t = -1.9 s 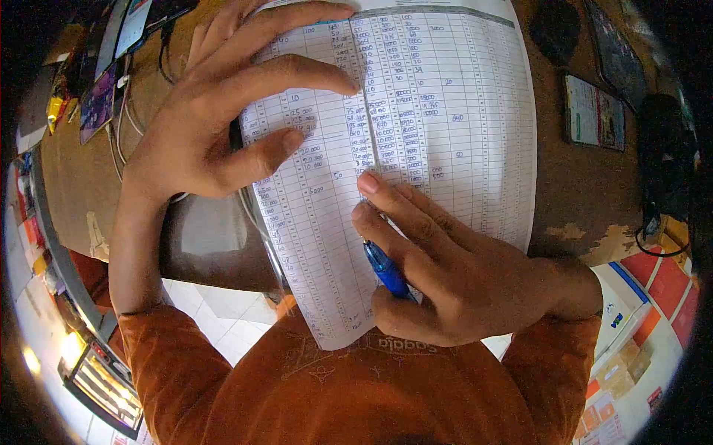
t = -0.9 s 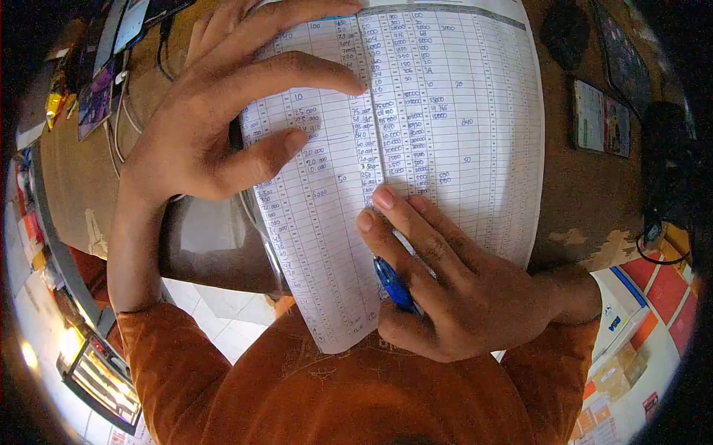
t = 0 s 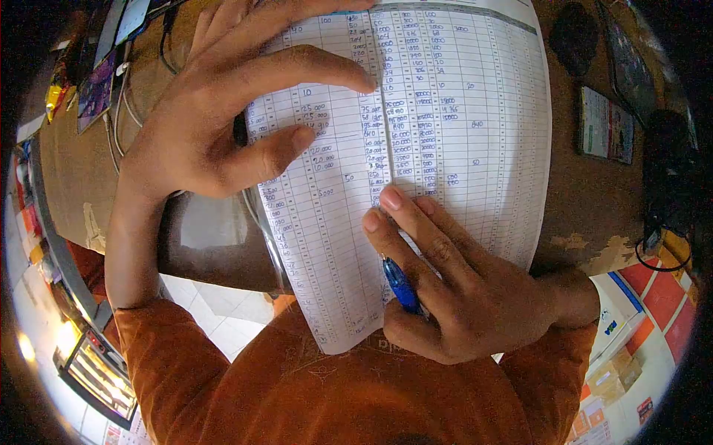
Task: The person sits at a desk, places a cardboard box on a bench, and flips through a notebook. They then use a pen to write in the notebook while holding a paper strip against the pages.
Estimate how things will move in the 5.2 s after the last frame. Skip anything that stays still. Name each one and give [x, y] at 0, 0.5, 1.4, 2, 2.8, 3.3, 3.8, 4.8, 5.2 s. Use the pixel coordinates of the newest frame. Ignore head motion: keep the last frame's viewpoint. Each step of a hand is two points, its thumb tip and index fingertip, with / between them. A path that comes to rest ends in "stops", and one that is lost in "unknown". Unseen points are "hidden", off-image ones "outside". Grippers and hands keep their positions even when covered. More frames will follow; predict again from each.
blue ballpoint pen: [402, 287] [403, 287] [411, 276] [447, 230] [463, 257] [568, 240] [586, 228] [645, 235] [648, 228]
folded notebook with teal and orange header: [329, 186] [330, 185] [330, 184] [349, 207] [363, 204] [391, 195] [393, 172] [379, 141] [396, 130]
ledger sheet with gray header: [462, 131] [464, 130] [445, 155] outside stops
left hand: [288, 130]/[343, 90] [295, 128]/[344, 87] [296, 119]/[354, 78] [305, 85]/[350, 28] [336, 28]/outside outside outside outside outside
right hand: [392, 314]/[416, 301] [389, 319]/[407, 301] [394, 311]/[431, 295] [432, 271]/[456, 264] [444, 269]/[460, 245] [477, 229]/[555, 183] [512, 231]/[475, 177] [596, 163]/[654, 173] [622, 152]/[659, 194]

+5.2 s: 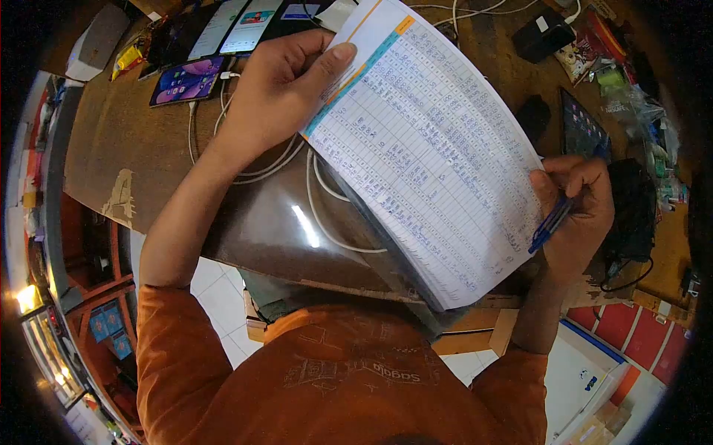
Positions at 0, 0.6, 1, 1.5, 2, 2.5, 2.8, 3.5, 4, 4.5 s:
blue ballpoint pen: [563, 209] [565, 209] [456, 192] [475, 197] [491, 189] [490, 189] [488, 191] [489, 198] [498, 195] [499, 194]
folded notebook with teal and orange header: [423, 161] [423, 155] [388, 164] [392, 163] stops
left hand: [352, 54]/[357, 67] [357, 55]/[363, 60] [337, 41]/[335, 3] [319, 49]/[311, 5] [367, 93]/[371, 85] [364, 103]/[364, 93] [364, 105]/[362, 92] [328, 44]/[355, 70] [292, 34]/[346, 49] [339, 84]/[351, 70]
right hand: [535, 172]/[567, 190] [534, 166]/[567, 186] [406, 198]/[461, 173] [417, 174]/[461, 178] [427, 164]/[471, 167] [421, 175]/[475, 172] [421, 176]/[474, 173] [422, 173]/[472, 178] [432, 167]/[481, 174] [431, 169]/[483, 173]

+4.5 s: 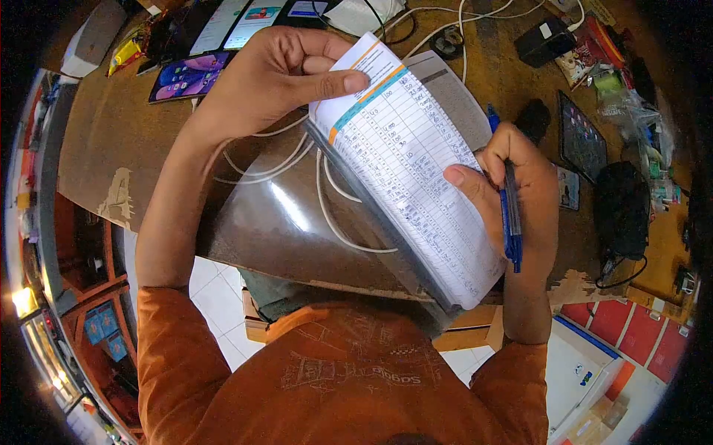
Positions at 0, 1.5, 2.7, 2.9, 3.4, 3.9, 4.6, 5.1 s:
blue ballpoint pen: [509, 198] [497, 206] [495, 130] [485, 95] [530, 200] [571, 272] [536, 269] [521, 285]
folded notebook with teal and orange header: [412, 172] [408, 175] [416, 188] [414, 192] [416, 186] [400, 170] [403, 169] [399, 164]
left hand: [363, 89]/[372, 74] [379, 71]/[382, 78] [381, 80]/[384, 76] [375, 76]/[380, 73] [376, 80]/[380, 82] [321, 32]/[334, 31] [313, 30]/[326, 36] [308, 20]/[331, 39]
right hand: [446, 173]/[495, 179] [434, 183]/[479, 186] [413, 91]/[467, 87] [395, 86]/[460, 70] [462, 174]/[512, 172] [543, 249]/[565, 260] [496, 234]/[526, 251] [487, 242]/[506, 273]

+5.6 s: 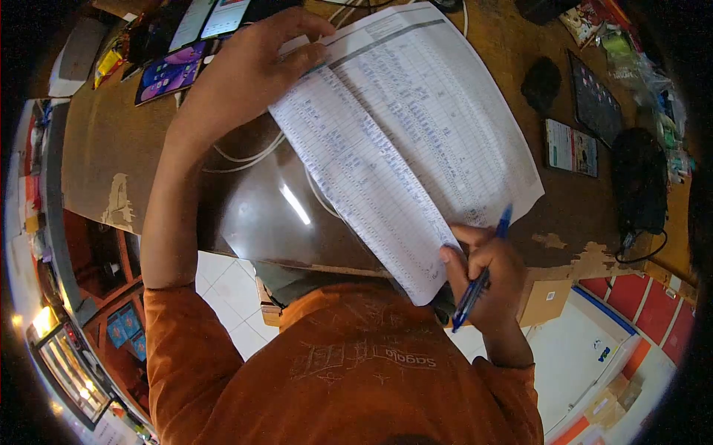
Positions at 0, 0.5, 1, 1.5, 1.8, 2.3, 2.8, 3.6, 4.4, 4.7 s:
blue ballpoint pen: [480, 276] [453, 297] [428, 286] [441, 264] [440, 266] [439, 266] [445, 277] [440, 276] [444, 274] [447, 273]
folded notebook with teal and orange header: [359, 172] [346, 202] [359, 194] [347, 195] [344, 194] [352, 193] [357, 191] [359, 188] stops
ledger sheet with gray header: [432, 120] [431, 149] [440, 158] [433, 137] [426, 131] [426, 136] [425, 133] [429, 137] stops
left hand: [322, 54]/[323, 35] [334, 83]/[357, 51] [363, 87]/[375, 42] [354, 256]/[364, 203] [337, 249]/[360, 194] [335, 235]/[357, 150] [341, 171]/[349, 148] [347, 168]/[352, 142] [350, 163]/[355, 140] [352, 162]/[359, 139]
right hand: [442, 254]/[476, 267] [409, 324]/[451, 288] [396, 336]/[432, 297] [407, 317]/[432, 268] [409, 312]/[427, 268] [420, 281]/[424, 270] [422, 304]/[435, 280] [414, 308]/[429, 277] [411, 311]/[433, 278] [410, 310]/[437, 277]

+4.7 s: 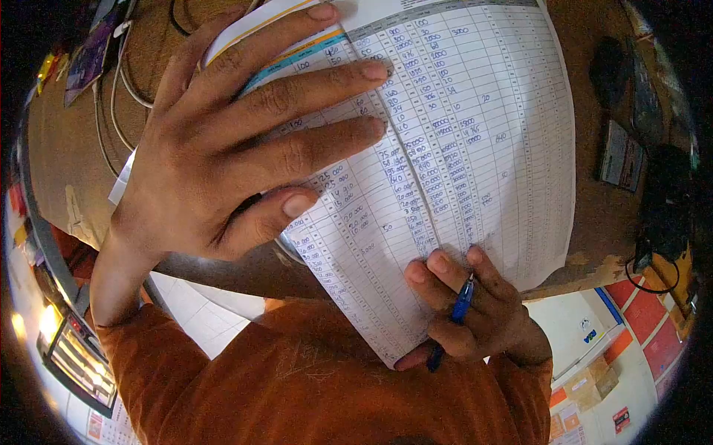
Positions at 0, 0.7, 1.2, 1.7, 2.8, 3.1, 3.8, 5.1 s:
folded notebook with teal and orange header: [345, 209] [348, 206] [353, 205] [339, 200] [347, 193] [344, 189] [341, 195] [355, 201]
left hand: [320, 189]/[338, 122] [320, 180]/[343, 120] [324, 179]/[349, 116] [343, 310]/[356, 187] [305, 248]/[337, 160] [339, 286]/[358, 183] [294, 238]/[321, 151] [401, 282]/[400, 191]

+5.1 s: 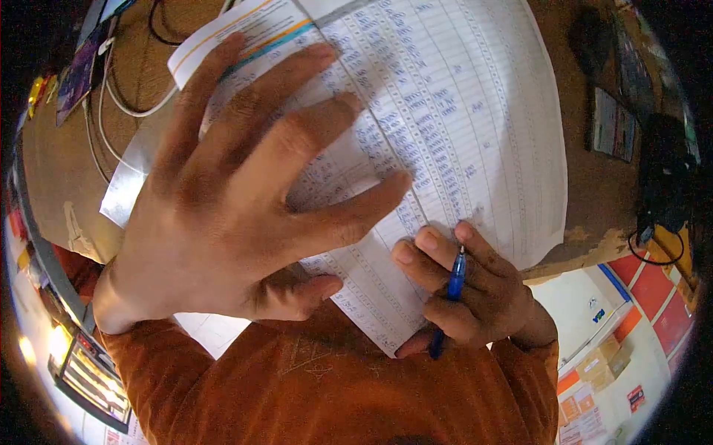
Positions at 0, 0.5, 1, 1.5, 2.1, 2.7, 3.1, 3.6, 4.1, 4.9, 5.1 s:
blue ballpoint pen: [451, 295] [432, 296] [432, 297] [439, 299] [454, 298] [459, 307] [462, 306] [451, 305] [445, 299] [444, 298] [448, 332]
folded notebook with teal and orange header: [325, 189] [312, 197] [306, 215] [312, 217] [329, 219] [332, 217] [336, 218] [323, 220] [319, 208] [367, 248] [369, 243]
ledger sheet with gray header: [451, 117] [429, 121] [431, 123] [438, 125] [451, 127] [455, 126] [457, 127] [448, 126] [444, 124] [473, 160] [458, 164]
left hand: [375, 270]/[368, 173] [325, 273]/[342, 196] [303, 260]/[335, 157] [318, 264]/[339, 158] [325, 266]/[353, 162] [327, 267]/[357, 160] [335, 270]/[361, 161] [320, 265]/[345, 156] [314, 264]/[333, 142] [332, 192]/[367, 164] [347, 190]/[375, 172]
right hand: [404, 344]/[444, 308] [386, 353]/[428, 310] [391, 341]/[430, 312] [392, 347]/[432, 309] [401, 347]/[444, 309] [427, 316]/[446, 312] [433, 315]/[447, 309] [421, 317]/[440, 313] [415, 315]/[434, 307] [413, 327]/[444, 312] [419, 337]/[432, 326]

